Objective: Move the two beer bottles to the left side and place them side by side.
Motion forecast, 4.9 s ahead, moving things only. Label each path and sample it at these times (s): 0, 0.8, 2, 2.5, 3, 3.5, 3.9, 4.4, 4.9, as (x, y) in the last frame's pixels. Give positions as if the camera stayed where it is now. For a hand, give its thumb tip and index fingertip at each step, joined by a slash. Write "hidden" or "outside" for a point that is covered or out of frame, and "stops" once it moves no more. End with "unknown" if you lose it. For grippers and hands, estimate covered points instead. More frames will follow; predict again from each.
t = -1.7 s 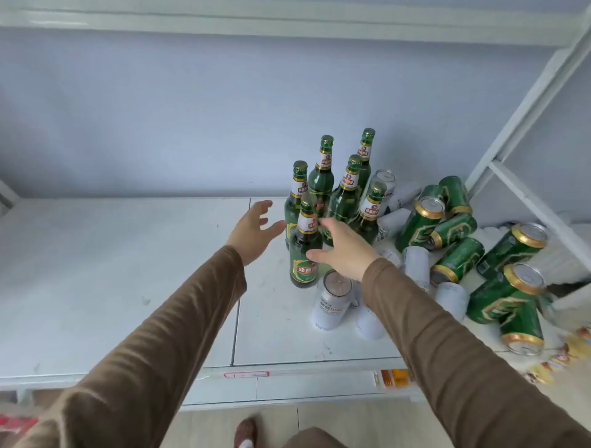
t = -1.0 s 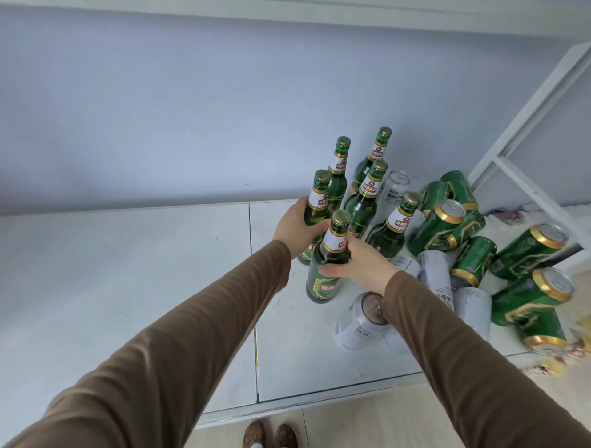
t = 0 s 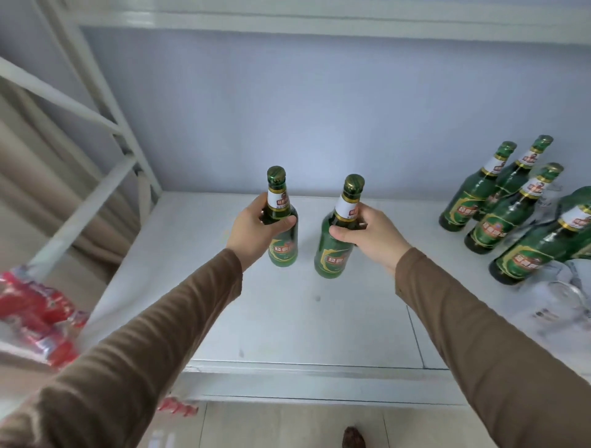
green beer bottle: (281, 224) (155, 193) stops
green beer bottle: (338, 234) (205, 183) (189, 183) stops
green beer bottle: (506, 215) (506, 215) (506, 215) (506, 215) (506, 215) (506, 215) (506, 215) (508, 211) (491, 215)
green beer bottle: (540, 248) (540, 248) (540, 248) (540, 248) (540, 248) (540, 248) (540, 248) (531, 245) (523, 238)
left hand: (291, 220)/(285, 208) (160, 181)/(152, 171) (142, 172)/(118, 156) (216, 198)/(214, 175) (368, 241)/(368, 216) (457, 236)/(455, 209) (515, 226)/(504, 201) (543, 214)/(525, 199) (517, 213)/(506, 198)
right hand: (328, 230)/(332, 215) (181, 172)/(195, 166) (179, 168)/(197, 157) (254, 206)/(263, 186) (390, 248)/(397, 221) (503, 244)/(510, 222) (588, 243)/outside (542, 239)/(541, 222) (532, 232)/(528, 221)

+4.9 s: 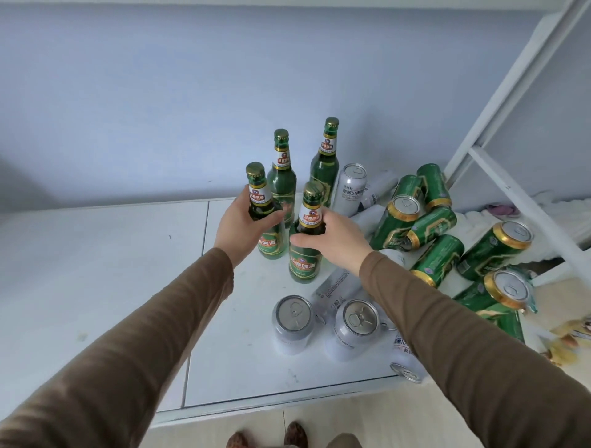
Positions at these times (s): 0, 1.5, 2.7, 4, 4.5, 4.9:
green beer bottle: (265, 217) outside outside stops
green beer bottle: (307, 238) outside outside hidden hidden hidden
left hand: (282, 214)/(271, 198) outside outside (143, 314)/(145, 263) (239, 236)/(233, 193) (282, 198)/(260, 160)
right hand: (289, 237)/(298, 221) outside outside (157, 317)/(179, 270) (265, 235)/(281, 198) (320, 178)/(342, 160)

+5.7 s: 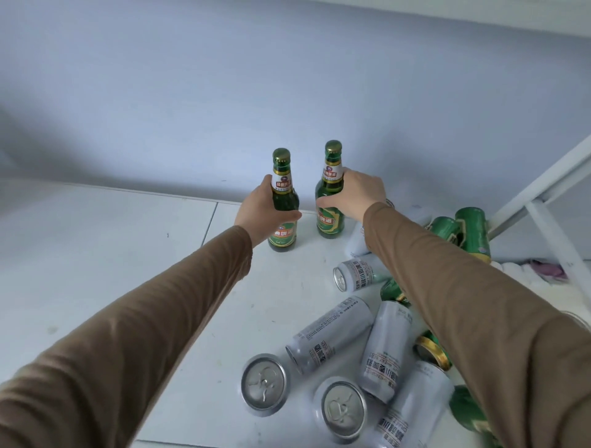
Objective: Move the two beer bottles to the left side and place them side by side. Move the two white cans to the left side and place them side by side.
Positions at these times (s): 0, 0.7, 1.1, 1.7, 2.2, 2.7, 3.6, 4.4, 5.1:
green beer bottle: (284, 205) (56, 233) outside outside outside outside outside stops
green beer bottle: (331, 195) (115, 222) outside outside outside outside outside stops
white can: (265, 384) (265, 384) (265, 384) (265, 384) (265, 384) (265, 384) (265, 384) (265, 384) (266, 397)
white can: (340, 409) (340, 409) (340, 409) (340, 409) (340, 409) (340, 409) (340, 409) (333, 407) (327, 406)
left hand: (300, 216)/(284, 196) (37, 252)/(12, 226) outside outside outside outside outside (189, 430)/(206, 350) (274, 423)/(283, 355)
right hand: (312, 201)/(332, 187) (65, 243)/(96, 214) outside outside outside outside outside (192, 437)/(238, 383) (304, 422)/(341, 371)

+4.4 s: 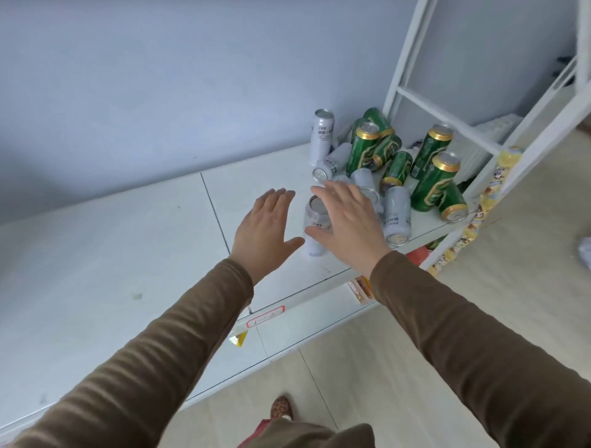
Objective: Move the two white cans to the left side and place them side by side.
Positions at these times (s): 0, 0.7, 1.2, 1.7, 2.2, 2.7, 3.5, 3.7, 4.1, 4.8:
white can: (317, 224) (324, 222) (287, 233) (118, 287) outside outside outside outside stops
white can: (347, 221) (357, 217) (321, 225) (174, 267) (70, 261) (21, 217) (24, 209) stops
left hand: (301, 237)/(289, 191) (337, 230)/(322, 196) (300, 236)/(283, 209) (128, 290)/(101, 257) (6, 282)/outside outside outside outside (77, 205)/(55, 163) (280, 217)/(266, 179)
right hand: (308, 226)/(317, 189) (352, 218)/(356, 187) (315, 226)/(313, 197) (153, 278)/(154, 240) (37, 269)/(39, 234) outside outside/(3, 171) (16, 207)/(23, 168) (93, 202)/(103, 167) (287, 206)/(293, 176)

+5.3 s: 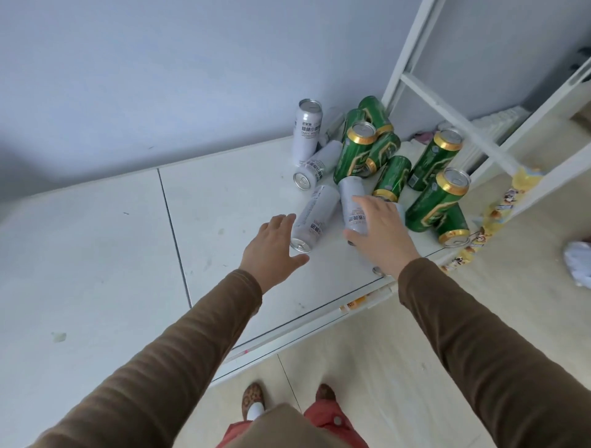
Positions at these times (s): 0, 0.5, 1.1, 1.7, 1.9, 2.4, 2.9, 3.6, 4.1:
white can: (315, 217) (317, 212) (297, 211) (262, 222) (242, 230) (91, 279) outside outside outside
white can: (353, 205) (353, 205) (342, 213) (316, 221) (296, 221) (174, 249) (1, 265) outside outside
left hand: (307, 254)/(293, 212) (325, 239)/(299, 217) (304, 232)/(278, 215) (269, 236)/(238, 220) (248, 237)/(214, 223) (92, 288)/(41, 267) outside outside outside
right hand: (349, 228)/(357, 198) (368, 217)/(358, 185) (357, 222)/(330, 201) (328, 240)/(301, 216) (307, 239)/(284, 209) (165, 272)/(165, 234) outside outside outside

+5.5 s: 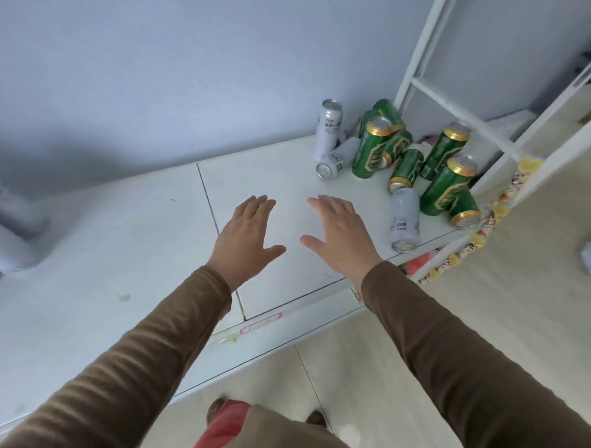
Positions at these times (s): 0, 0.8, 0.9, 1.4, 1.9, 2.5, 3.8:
white can: (338, 159) (338, 159) (338, 159) (338, 159) (336, 159) (324, 173) outside
white can: (404, 219) (404, 219) (404, 219) (407, 221) (394, 221) (367, 193) (92, 255)
left hand: (283, 245)/(270, 199) (375, 217)/(362, 181) (377, 216)/(362, 181) (359, 194)/(333, 173) (345, 171)/(309, 161) (325, 181)/(299, 179) (22, 280)/outside
right hand: (303, 234)/(312, 197) (414, 227)/(399, 194) (421, 235)/(396, 203) (416, 239)/(386, 220) (399, 242)/(377, 217) (368, 213)/(361, 190) (71, 271)/(87, 239)

